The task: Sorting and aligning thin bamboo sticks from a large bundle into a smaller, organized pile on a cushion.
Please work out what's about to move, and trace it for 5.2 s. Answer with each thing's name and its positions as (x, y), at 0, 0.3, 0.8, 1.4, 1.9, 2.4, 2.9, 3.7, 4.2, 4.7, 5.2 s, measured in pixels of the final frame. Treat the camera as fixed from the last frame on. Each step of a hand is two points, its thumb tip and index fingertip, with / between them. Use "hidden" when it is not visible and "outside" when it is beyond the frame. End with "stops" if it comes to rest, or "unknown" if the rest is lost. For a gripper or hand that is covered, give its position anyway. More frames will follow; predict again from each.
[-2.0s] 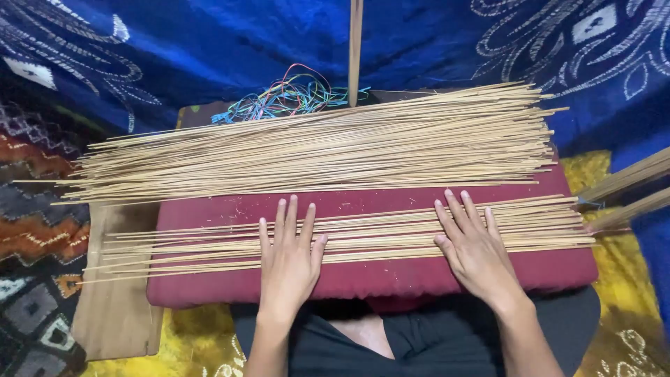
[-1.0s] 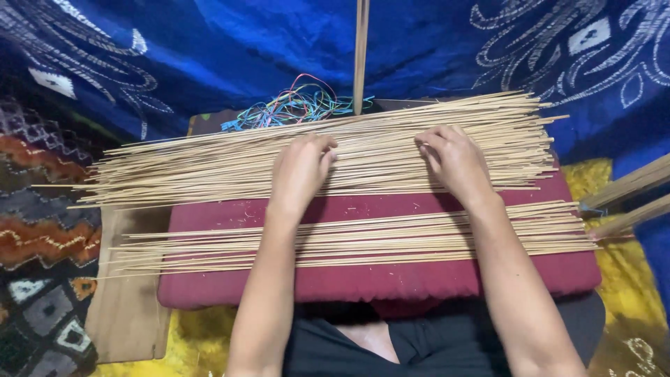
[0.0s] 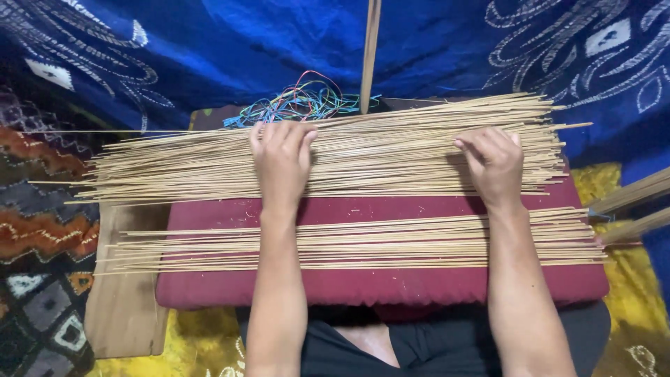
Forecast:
thin bamboo stick: (274, 132) (270, 158) (262, 171) (264, 166) (264, 167) (267, 165) (269, 166) (278, 168) (282, 164) (289, 161) (296, 160)
left hand: (315, 132)/(316, 132) (379, 164)/(382, 164) (379, 168)/(381, 165) (376, 165)/(385, 165) (375, 165)/(380, 166) (374, 163)/(379, 161) (371, 164)/(375, 162) (369, 159)/(375, 161) (367, 157)/(370, 160) (367, 162)/(372, 162) (375, 165)/(377, 165)
right hand: (456, 142)/(454, 144) (424, 159)/(421, 157) (413, 163)/(410, 161) (421, 161)/(413, 161) (418, 161)/(413, 160) (417, 158)/(412, 157) (410, 158)/(406, 157) (413, 159)/(407, 157) (413, 161)/(407, 159) (418, 159)/(408, 157) (414, 163)/(402, 162)

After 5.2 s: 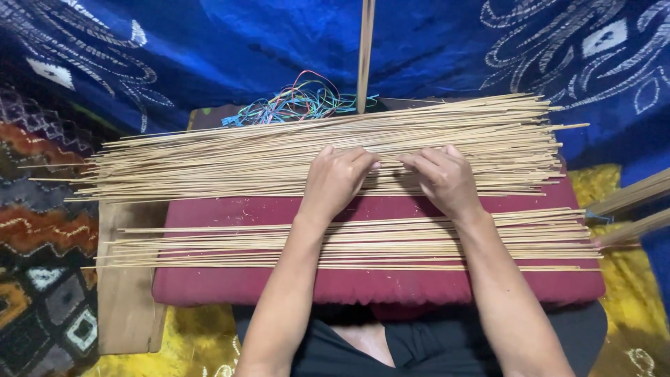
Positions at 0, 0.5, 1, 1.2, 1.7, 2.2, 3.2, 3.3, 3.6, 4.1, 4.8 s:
thin bamboo stick: (295, 159) (302, 161) (308, 157) (315, 160) (324, 156) (335, 159) (347, 153) (347, 154) (352, 152) (357, 153) (361, 153)
left hand: (374, 164)/(376, 165) (371, 164)/(373, 164) (363, 158)/(367, 158) (371, 166)/(373, 164) (360, 160)/(366, 158) (365, 163)/(369, 164) (358, 156)/(364, 156) (359, 155)/(363, 154) (358, 156)/(362, 156) (354, 161)/(371, 157) (355, 160)/(370, 159)

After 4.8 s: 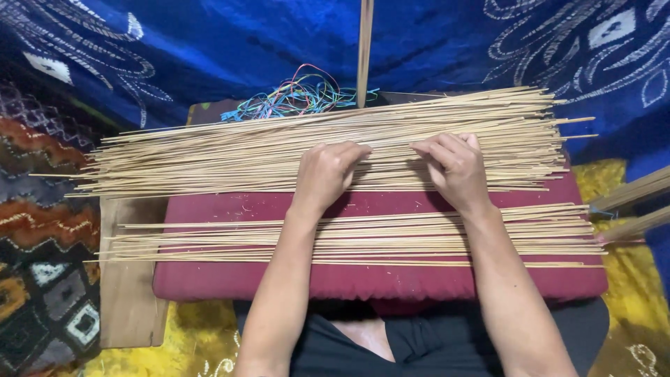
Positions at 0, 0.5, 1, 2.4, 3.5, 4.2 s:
thin bamboo stick: (362, 149) (375, 149) (382, 151) (395, 158) (405, 154) (410, 161)
left hand: (356, 156)/(371, 155) (364, 156)/(374, 153) (364, 158)/(375, 155) (363, 165)/(374, 164) (370, 160)/(374, 155) (366, 169)/(374, 172)
right hand: (423, 151)/(414, 153) (414, 155)/(405, 154) (405, 157)/(396, 157) (405, 160)/(403, 160) (413, 159)/(404, 155) (406, 166)/(398, 167)

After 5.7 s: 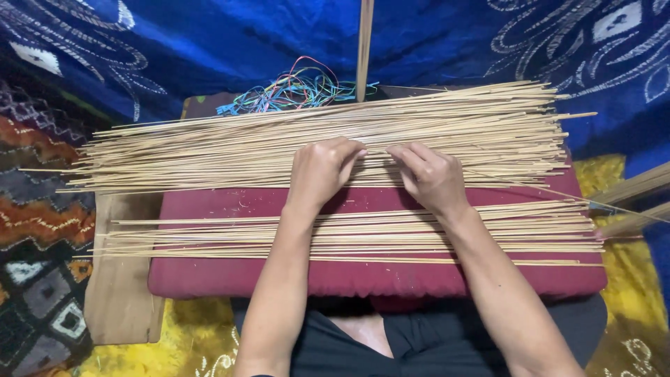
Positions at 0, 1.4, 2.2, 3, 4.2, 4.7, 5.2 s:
thin bamboo stick: (419, 153) (423, 146) (408, 141) (407, 143) (406, 144) (407, 148) (408, 152)
left hand: (360, 155)/(365, 153) (322, 155)/(335, 153) (317, 152)/(326, 148) (323, 160)/(334, 156) (323, 153)/(331, 151) (309, 160)/(321, 159) (310, 165)/(322, 163)
right hand: (401, 156)/(389, 154) (374, 144)/(367, 151) (360, 144)/(349, 144) (365, 148)/(353, 151) (357, 149)/(347, 149) (363, 148)/(349, 152) (353, 156)/(342, 160)

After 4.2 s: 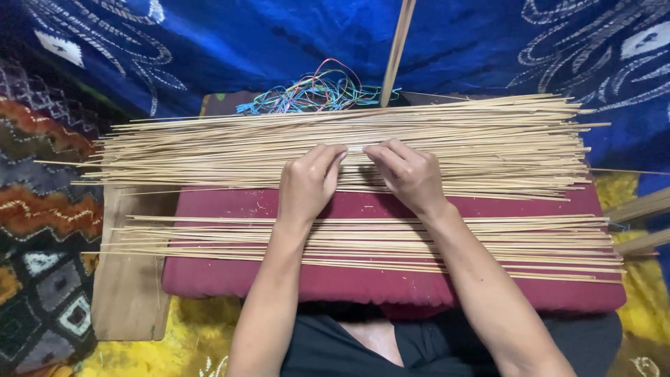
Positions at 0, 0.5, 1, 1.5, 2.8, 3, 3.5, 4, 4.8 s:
left hand: (341, 156)/(349, 154) (327, 163)/(339, 163) (327, 167)/(339, 166) (323, 160)/(326, 162) (319, 156)/(331, 155) (321, 160)/(336, 159) (326, 168)/(350, 160) (349, 164)/(356, 161) (341, 155)/(343, 153)
right hand: (376, 153)/(366, 152) (382, 152)/(368, 156) (371, 160)/(359, 163) (376, 157)/(365, 160) (390, 153)/(376, 157) (390, 154)/(377, 161) (383, 159)/(370, 162) (374, 160)/(366, 165) (389, 148)/(382, 151)

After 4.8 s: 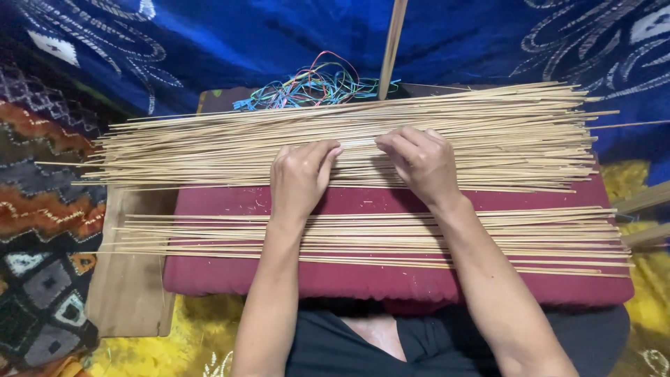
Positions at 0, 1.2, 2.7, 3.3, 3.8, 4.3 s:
thin bamboo stick: (421, 140) (407, 156) (388, 152) (369, 152) (362, 154) (356, 151)
left hand: (337, 149)/(339, 148) (351, 163)/(355, 161) (342, 162)/(348, 158) (337, 161)/(342, 158) (345, 161)/(348, 159) (339, 155)/(345, 152)
right hand: (386, 141)/(379, 144) (378, 159)/(371, 162) (397, 152)/(392, 155) stops

